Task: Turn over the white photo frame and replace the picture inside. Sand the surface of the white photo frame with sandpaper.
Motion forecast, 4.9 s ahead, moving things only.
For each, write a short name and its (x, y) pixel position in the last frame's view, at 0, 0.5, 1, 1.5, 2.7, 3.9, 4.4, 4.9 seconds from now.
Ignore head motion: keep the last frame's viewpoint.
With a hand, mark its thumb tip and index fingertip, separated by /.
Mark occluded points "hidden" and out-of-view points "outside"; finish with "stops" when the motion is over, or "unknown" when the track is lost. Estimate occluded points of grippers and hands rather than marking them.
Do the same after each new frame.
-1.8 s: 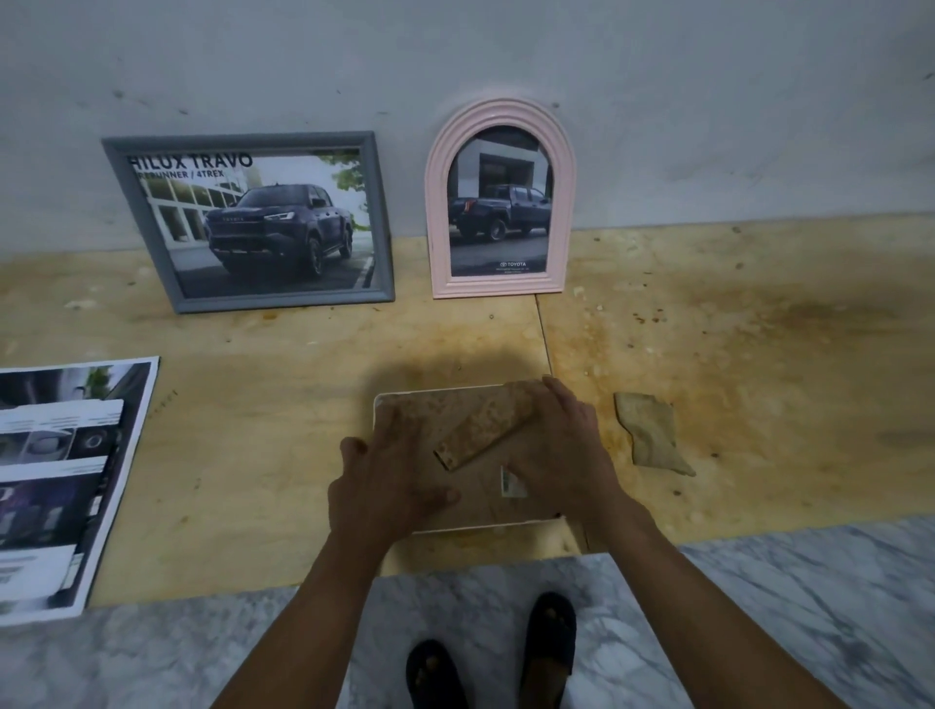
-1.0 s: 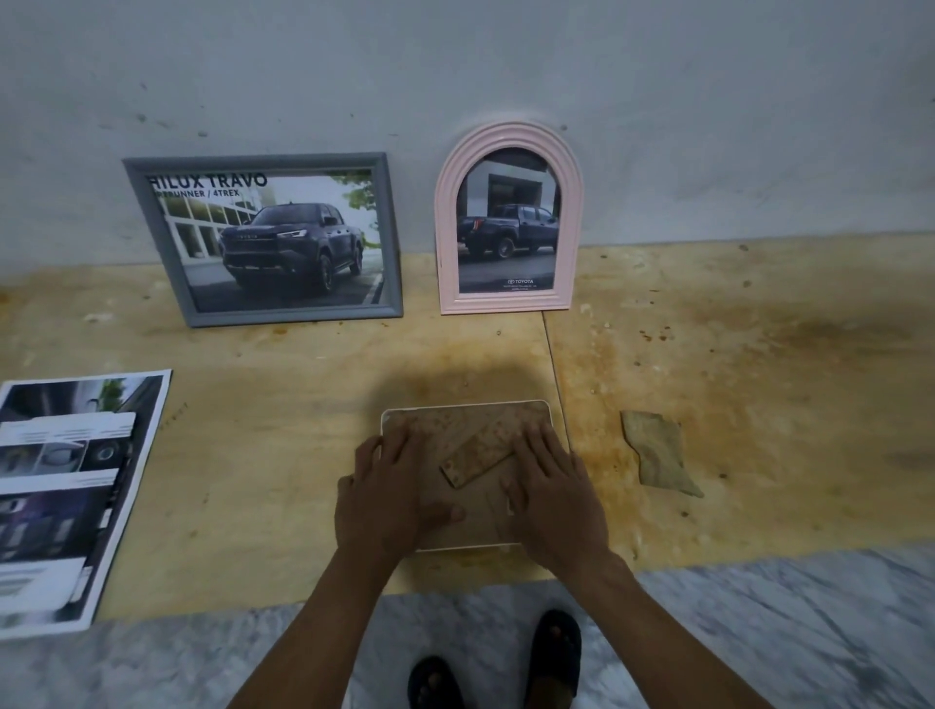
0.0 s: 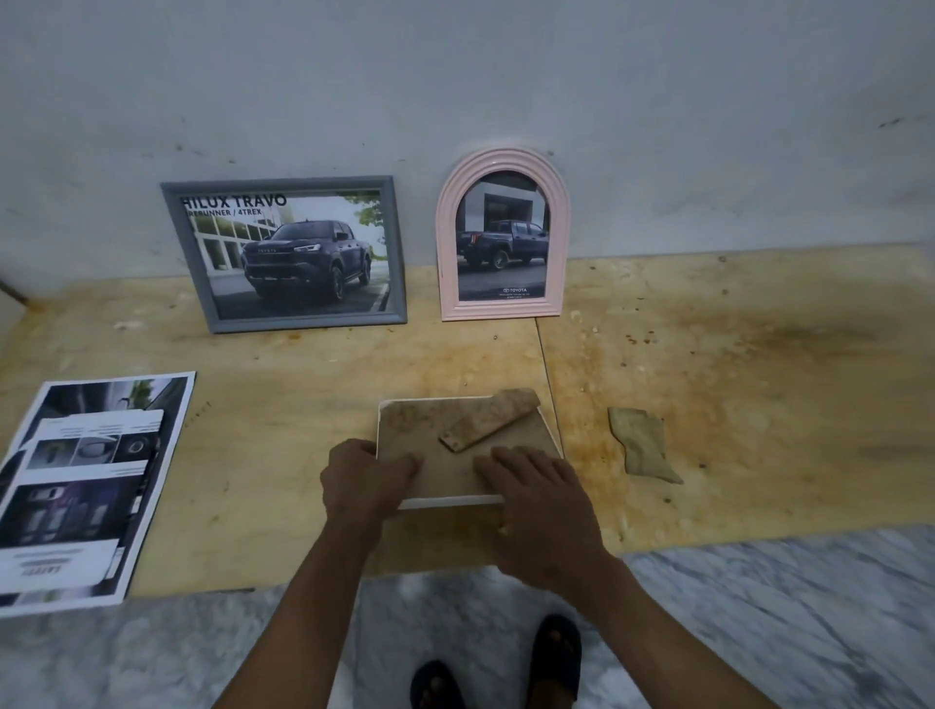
white photo frame: (467, 452) (470, 373) (479, 428) (492, 454) stops
brown piece of sandpaper: (641, 444) (641, 444) (641, 444) (641, 444) (517, 409) (419, 414) (438, 377) (483, 374)
left hand: (422, 453)/(397, 459) (380, 393)/(370, 395) (404, 443)/(420, 438) (432, 475)/(442, 481) (419, 479)/(385, 464) (424, 461)/(402, 436) (425, 458)/(407, 431) (426, 457)/(407, 429)
right hand: (474, 520)/(482, 464) (521, 406)/(513, 389) (527, 448)/(515, 423) (537, 462)/(528, 442) (537, 424)/(527, 411) (438, 427)/(424, 426) (456, 397)/(450, 390) (492, 398)/(494, 385)

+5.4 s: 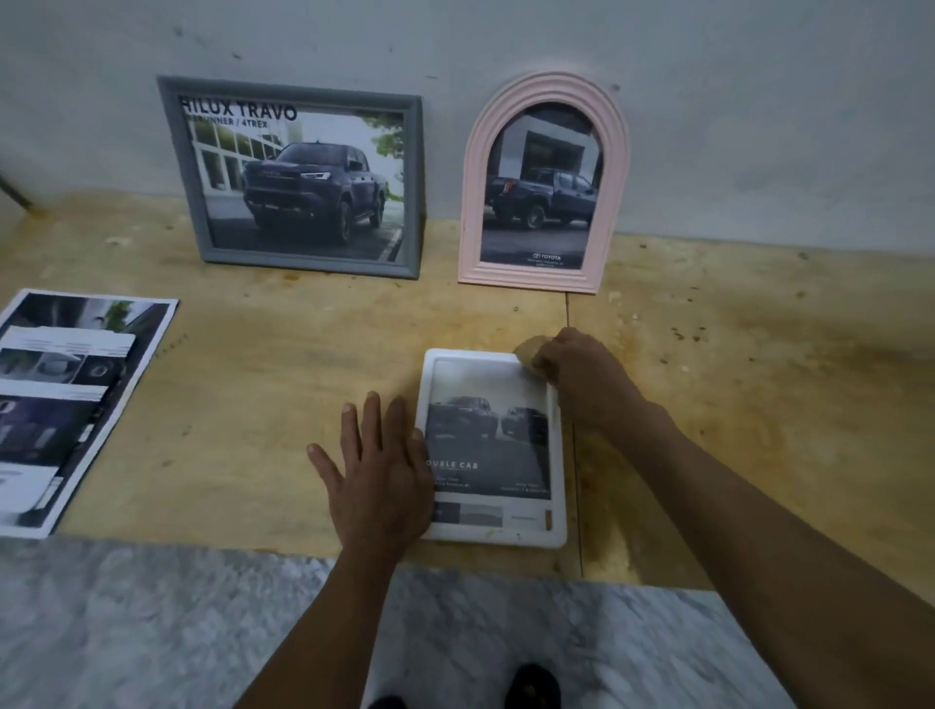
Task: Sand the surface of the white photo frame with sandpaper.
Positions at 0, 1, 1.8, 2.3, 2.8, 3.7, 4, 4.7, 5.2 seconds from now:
brown piece of sandpaper: (533, 354) (536, 496) (507, 515) (442, 505) (419, 486) (477, 391) (521, 369) (440, 391) (521, 399)
left hand: (412, 432)/(396, 401) (409, 434)/(401, 404) (427, 381)/(424, 339) (438, 381)/(439, 345) (435, 380)/(439, 345) (424, 380)/(423, 339) (418, 412)/(414, 368) stops
right hand: (550, 374)/(537, 365) (565, 526)/(530, 510) (518, 548)/(491, 527) (451, 538)/(428, 510) (415, 513)/(405, 501) (496, 386)/(493, 373) (529, 411)/(519, 407) (431, 404)/(437, 408) (532, 447)/(522, 427)

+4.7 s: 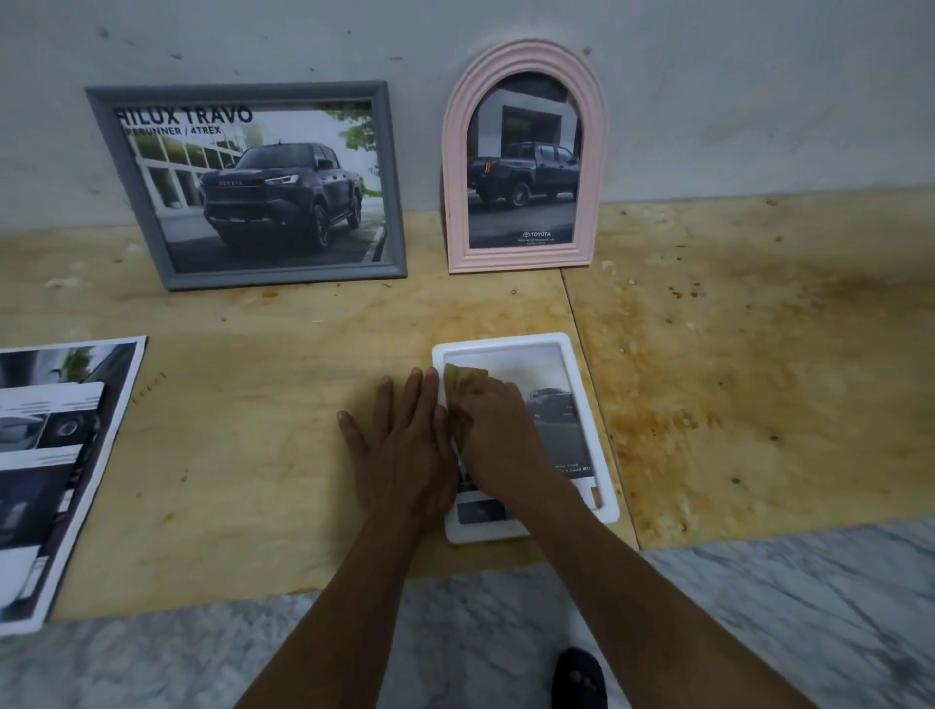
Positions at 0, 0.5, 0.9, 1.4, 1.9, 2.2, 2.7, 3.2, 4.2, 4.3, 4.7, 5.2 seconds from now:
brown piece of sandpaper: (463, 384) (547, 380) (472, 418) (556, 425) (475, 480) (550, 488) (575, 463) (560, 384) (673, 382) (666, 390) (687, 423) (687, 423)
left hand: (437, 409)/(427, 366) (437, 407)/(426, 365) (435, 409)/(430, 364) (435, 408)/(430, 366) (437, 408)/(431, 365) (439, 408)/(432, 365) (441, 408)/(432, 366) (442, 406)/(432, 368) (444, 406)/(432, 367) (444, 405)/(432, 368) (447, 404)/(430, 393) (456, 427)/(456, 433)
right hand: (454, 400)/(456, 404) (564, 426)/(548, 408) (467, 457)/(458, 444) (585, 463)/(564, 457) (472, 508)/(466, 505) (577, 517)/(538, 511) (591, 483)/(556, 485) (576, 405)/(561, 392) (671, 393)/(684, 379) (685, 405)/(678, 397) (634, 451)/(649, 423) (592, 445)/(582, 460)

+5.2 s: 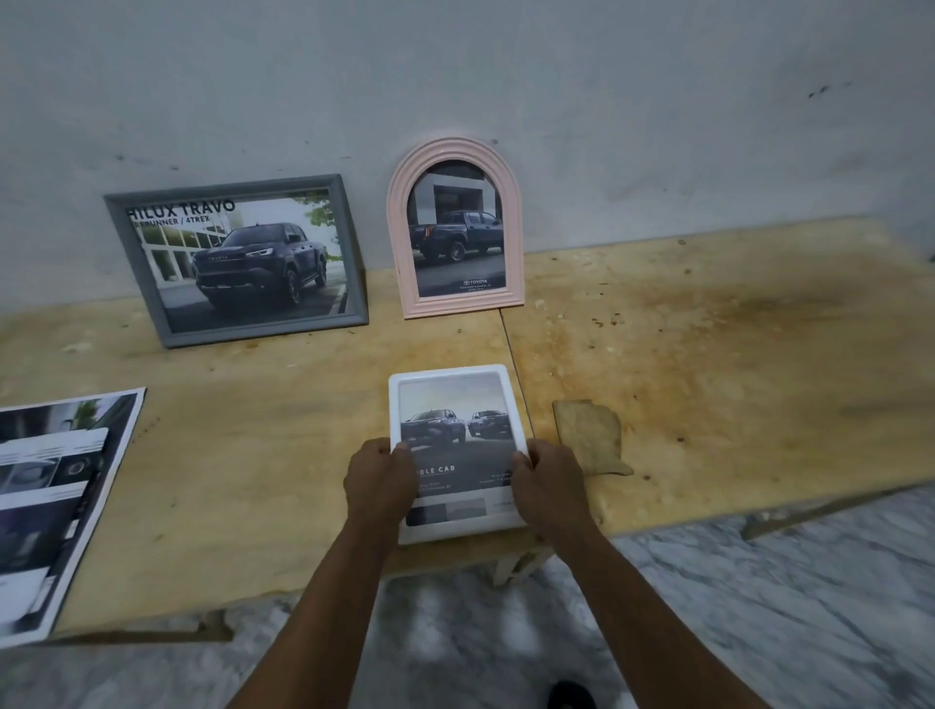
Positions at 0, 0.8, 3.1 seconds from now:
white photo frame: (459, 450) (454, 340) (617, 229)
left hand: (401, 445)/(404, 452) (298, 349)/(343, 388) (608, 143)/(594, 200)
right hand: (517, 454)/(513, 469) (617, 323)/(590, 326) (688, 175)/(651, 205)

